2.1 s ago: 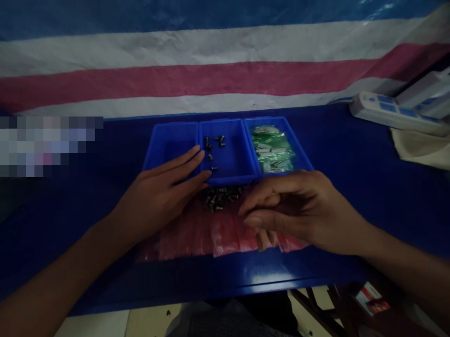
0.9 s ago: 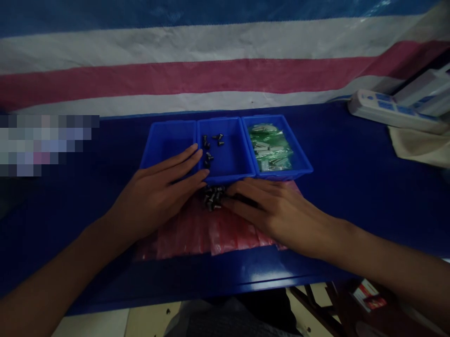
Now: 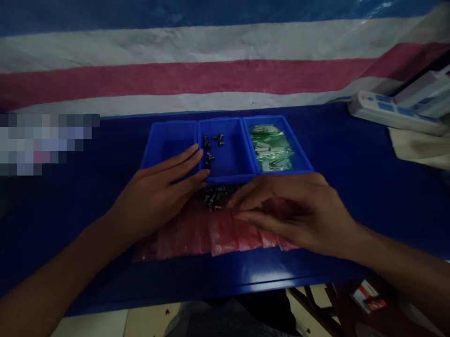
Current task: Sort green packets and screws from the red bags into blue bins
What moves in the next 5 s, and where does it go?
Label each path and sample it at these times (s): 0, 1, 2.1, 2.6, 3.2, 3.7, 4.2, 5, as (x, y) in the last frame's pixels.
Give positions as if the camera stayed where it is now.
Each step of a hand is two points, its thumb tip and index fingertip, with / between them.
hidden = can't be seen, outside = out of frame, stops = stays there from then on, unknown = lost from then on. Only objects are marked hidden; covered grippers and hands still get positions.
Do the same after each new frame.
right hand: (236, 217)/(239, 216) (253, 179)/(234, 153) (234, 204)/(238, 203) (229, 214)/(215, 211) (234, 211)/(229, 218) (241, 189)/(239, 186) (234, 216)/(219, 211) (231, 213)/(219, 215)

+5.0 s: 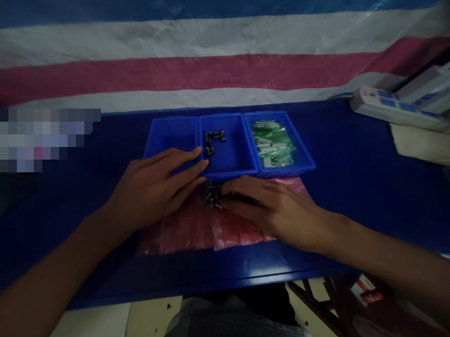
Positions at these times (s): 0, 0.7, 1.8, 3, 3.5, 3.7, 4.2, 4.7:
small black screw: hidden hidden hidden (240, 190) (227, 134) stops
right hand: (233, 209)/(221, 211) (238, 203)/(231, 211) (237, 210)/(220, 210) (236, 205)/(243, 202) (245, 199)/(229, 199) (242, 202)/(234, 206) (243, 202)/(237, 196) (244, 204)/(232, 198)

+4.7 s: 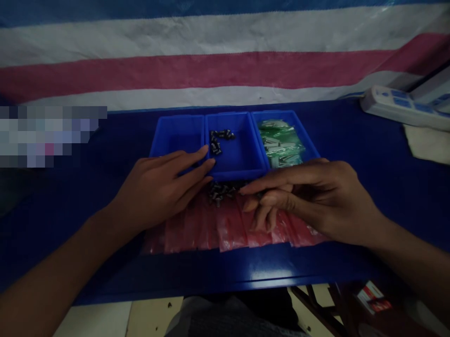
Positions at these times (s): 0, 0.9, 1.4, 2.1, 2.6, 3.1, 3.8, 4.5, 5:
small black screw: (259, 196) (239, 147) (239, 147) hidden hidden hidden hidden hidden hidden
small black screw: hidden hidden (245, 189) (234, 141) hidden hidden hidden hidden hidden
right hand: (253, 204)/(240, 198) (259, 187)/(237, 179) (251, 199)/(241, 203) (259, 183)/(240, 181) (250, 199)/(243, 206) (265, 156)/(255, 157) (239, 202)/(232, 209) (241, 205)/(230, 206) (245, 200)/(231, 205)

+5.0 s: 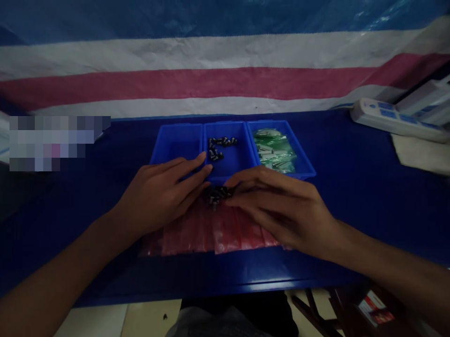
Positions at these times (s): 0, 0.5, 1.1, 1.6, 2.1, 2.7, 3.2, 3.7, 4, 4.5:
small black screw: hidden (237, 201) (242, 175) (233, 147) hidden hidden hidden hidden hidden hidden
small black screw: hidden hidden hidden hidden (236, 198) (240, 189) hidden hidden hidden hidden
small black screw: hidden hidden hidden hidden hidden hidden hidden hidden (244, 193) (225, 155)
right hand: (239, 202)/(226, 207) (239, 205)/(237, 209) (251, 177)/(240, 167) (241, 206)/(232, 209) (242, 201)/(238, 210) (238, 195)/(241, 193) (239, 210)/(225, 210) (239, 208)/(234, 214) (238, 201)/(232, 195) (265, 162)/(257, 138)

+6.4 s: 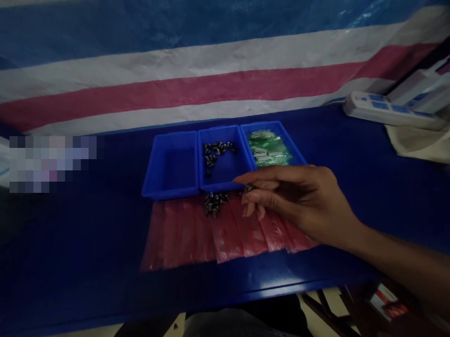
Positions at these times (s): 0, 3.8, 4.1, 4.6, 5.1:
right hand: (243, 199)/(235, 190) (247, 205)/(222, 176) (219, 218)/(208, 212) (234, 213)/(227, 217) (237, 199)/(237, 199)

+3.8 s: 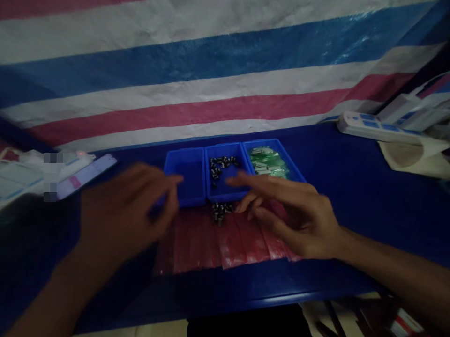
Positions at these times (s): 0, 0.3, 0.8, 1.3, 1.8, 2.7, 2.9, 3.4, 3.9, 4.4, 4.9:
right hand: (250, 212)/(229, 187) (224, 226)/(215, 220) (238, 220)/(232, 223) (241, 207)/(241, 207) (230, 228)/(230, 230) (220, 228)/(227, 235) (225, 216)/(217, 219) (236, 198)/(238, 203) (237, 189)/(235, 191) (245, 212)/(254, 221) (244, 216)/(245, 220)

